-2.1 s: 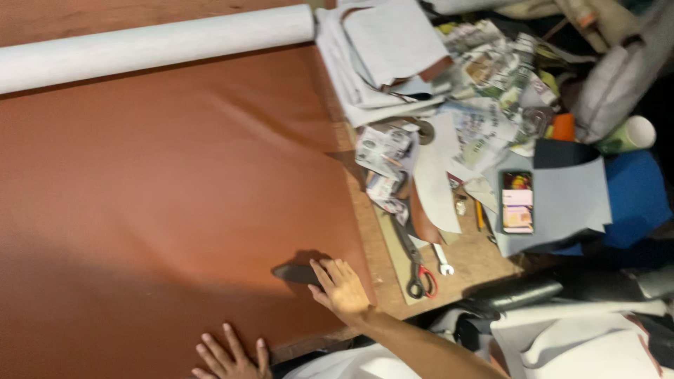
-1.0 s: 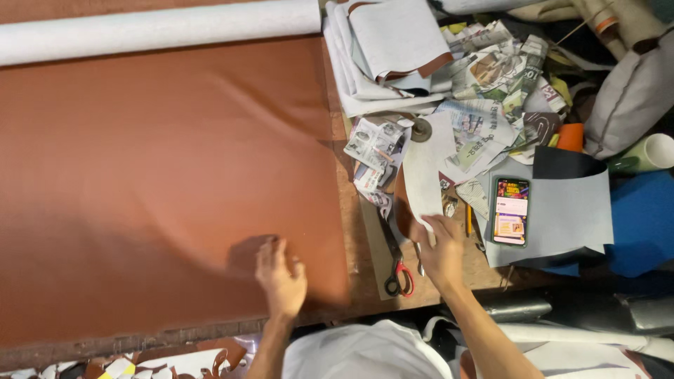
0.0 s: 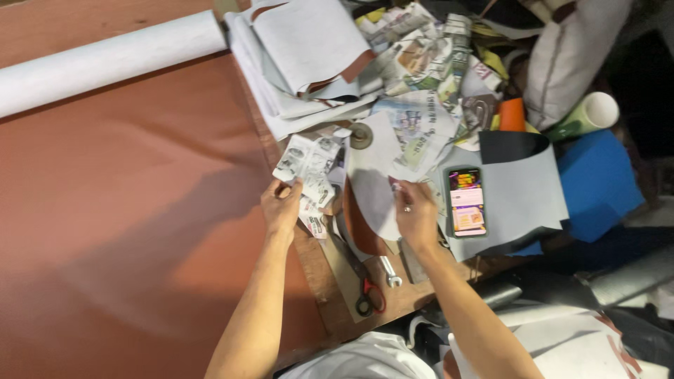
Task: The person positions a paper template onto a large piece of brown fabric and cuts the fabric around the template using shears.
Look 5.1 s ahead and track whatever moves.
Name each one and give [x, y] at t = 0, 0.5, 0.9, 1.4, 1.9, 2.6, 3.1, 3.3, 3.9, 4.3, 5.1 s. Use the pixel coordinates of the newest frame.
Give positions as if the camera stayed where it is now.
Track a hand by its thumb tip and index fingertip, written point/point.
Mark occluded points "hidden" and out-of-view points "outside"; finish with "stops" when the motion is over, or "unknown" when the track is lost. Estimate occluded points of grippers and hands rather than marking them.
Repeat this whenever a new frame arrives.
newspaper template: [313, 177] [299, 179] [292, 176] [275, 182] [223, 259] [230, 293] [233, 303] [217, 308] [215, 312] [214, 312] [209, 312]
stack of folded white-backed fabric: [300, 61] [300, 61] [280, 41] [272, 45] [296, 140] stops
left hand: [300, 181]/[298, 181] [282, 209]/[275, 205] [284, 207]/[279, 205] [265, 222]/[260, 215] [194, 318]/[198, 309] [116, 360]/[123, 359] [165, 336]/[134, 324] [264, 307]/[255, 285] [272, 306]/[264, 283] stops
right hand: [398, 191]/[400, 180] [352, 195]/[351, 179] [278, 126]/[258, 89] [271, 111]/[242, 84] [219, 204]/[207, 178] [317, 250]/[320, 237] [327, 262]/[332, 249] [328, 266]/[334, 251] [297, 303]/[283, 285] [299, 304]/[284, 285] [308, 299]/[276, 291]

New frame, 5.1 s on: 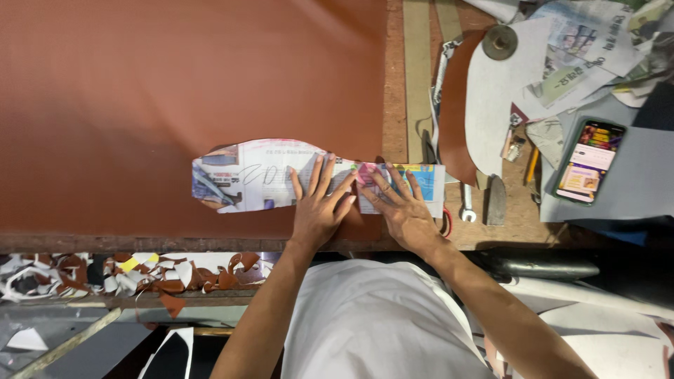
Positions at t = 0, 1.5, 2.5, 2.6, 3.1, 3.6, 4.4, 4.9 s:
newspaper template: [294, 177] [310, 176] [288, 173] [286, 174] [290, 178] [295, 169] stops
flat dark pointed weight: [495, 201] [495, 201] [495, 201] [495, 201] [495, 201] [494, 200] [330, 179] [346, 170]
round metal weight: [499, 42] [499, 42] [499, 42] [499, 42] [499, 42] [499, 42] [499, 42] [518, 44]
left hand: [353, 199]/[354, 173] [275, 177]/[256, 156] [335, 198]/[337, 181] [338, 193]/[339, 177] [338, 192]/[338, 174] [336, 194]/[330, 171] [341, 201]/[300, 164] [284, 194]/[258, 174]
right hand: [389, 208]/[363, 185] [393, 205]/[354, 184] [388, 206]/[349, 184] [384, 206]/[349, 184] [399, 206]/[395, 176] [486, 208]/[504, 195] [328, 191]/[321, 165] [510, 63]/[526, 40]

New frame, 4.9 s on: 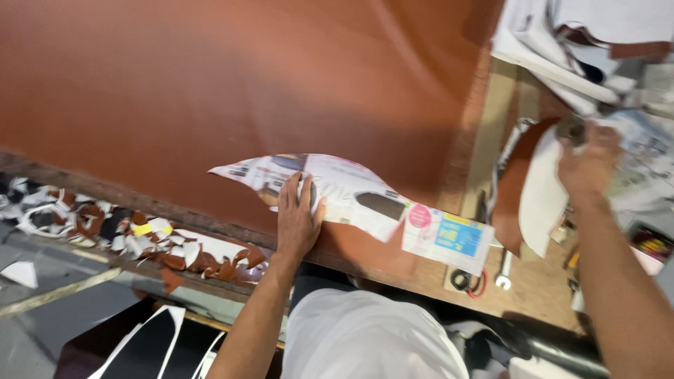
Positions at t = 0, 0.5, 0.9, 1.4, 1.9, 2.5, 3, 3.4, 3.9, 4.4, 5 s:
round metal weight: [573, 131] [462, 141] [369, 150] [246, 159] [266, 153] stops
red and black shears: [468, 279] [468, 279] [468, 279] [468, 279] [468, 279] [490, 268] [554, 289] [489, 302] [481, 291] [474, 288] [472, 287]
left hand: [325, 201]/[308, 176] [266, 179]/[235, 158] [256, 180]/[231, 158] [255, 185]/[227, 165] [308, 232]/[298, 208] [383, 267]/[384, 259] [398, 260]/[402, 260] [411, 265]/[415, 271] stops

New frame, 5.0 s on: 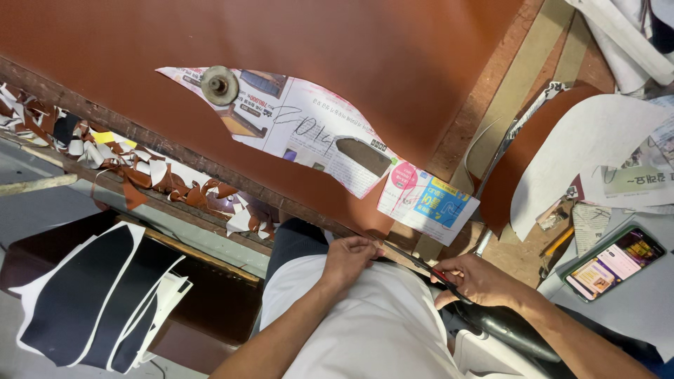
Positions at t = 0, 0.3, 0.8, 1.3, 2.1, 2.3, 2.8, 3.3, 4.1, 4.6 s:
red and black shears: [433, 272] [422, 268] [411, 263] [398, 256] [383, 249] [383, 246] [381, 236] [376, 228] [354, 218] [334, 214]
narrow fabric offcut strip: hidden hidden hidden hidden hidden hidden hidden hidden [360, 233] [371, 243]
left hand: [375, 245]/[378, 247] [375, 246]/[379, 247] [373, 251]/[377, 248] [371, 255]/[375, 253] [372, 256]/[375, 256] [375, 256]/[376, 257] [379, 255]/[379, 257] [383, 257]/[381, 260] [384, 261]/[382, 264] [384, 264]/[382, 261]
right hand: [435, 306]/[427, 280] [425, 303]/[428, 281] [410, 298]/[414, 275] [394, 291]/[399, 269] [376, 284]/[382, 264] [377, 282]/[384, 261] [379, 272]/[386, 251] [379, 265]/[383, 244] [359, 253]/[365, 232] [337, 247]/[345, 226]

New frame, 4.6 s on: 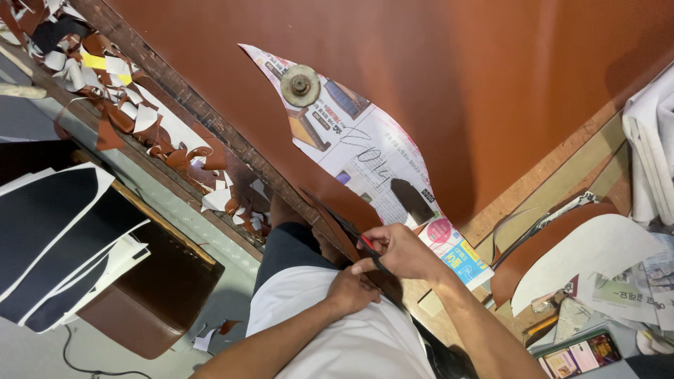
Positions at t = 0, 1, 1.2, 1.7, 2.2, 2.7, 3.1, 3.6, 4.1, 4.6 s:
red and black shears: [357, 236] [331, 220] [328, 215] [321, 214] [304, 244] [275, 238] [256, 221] [256, 213] stops
narrow fabric offcut strip: [369, 270] [364, 268] [364, 267] [265, 223] hidden hidden hidden hidden hidden hidden
left hand: [376, 293]/[373, 290] [379, 297]/[378, 300] [378, 296]/[378, 299] [236, 234]/[235, 232] [237, 138]/[238, 123] [256, 122]/[253, 115] [256, 121]/[252, 113] [254, 119]/[251, 111] [254, 120]/[250, 112] [264, 134]/[249, 108]
right hand: [356, 272]/[363, 251] [327, 253]/[338, 237] [324, 249]/[336, 234] [311, 245]/[325, 234] [282, 272]/[297, 260] [243, 260]/[258, 253] [219, 235]/[237, 231] [215, 226]/[235, 227] stops

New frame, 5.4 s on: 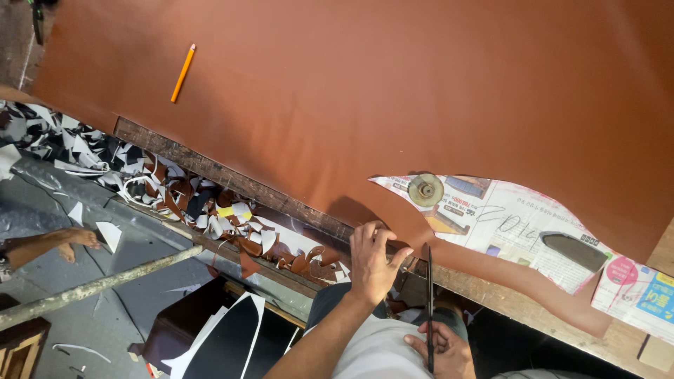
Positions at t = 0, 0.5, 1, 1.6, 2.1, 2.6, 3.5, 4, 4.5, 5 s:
red and black shears: [430, 311] [429, 310] [433, 306] [431, 293] [433, 307] [435, 309] [452, 299] [454, 289] [456, 283] [457, 276]
left hand: [410, 250]/[392, 236] [412, 254]/[394, 239] [409, 254]/[393, 239] [399, 230]/[390, 216] [396, 217]/[382, 191] [381, 225]/[378, 189] [379, 237]/[374, 188] [378, 241]/[372, 191] stops
right hand: [407, 336]/[420, 334] [406, 341]/[420, 335] [412, 338]/[425, 331] [414, 326]/[425, 318] [414, 338]/[428, 331] [418, 342]/[431, 335] [443, 335]/[454, 326] [451, 330]/[463, 317] [454, 321]/[464, 308] [454, 309]/[463, 297]

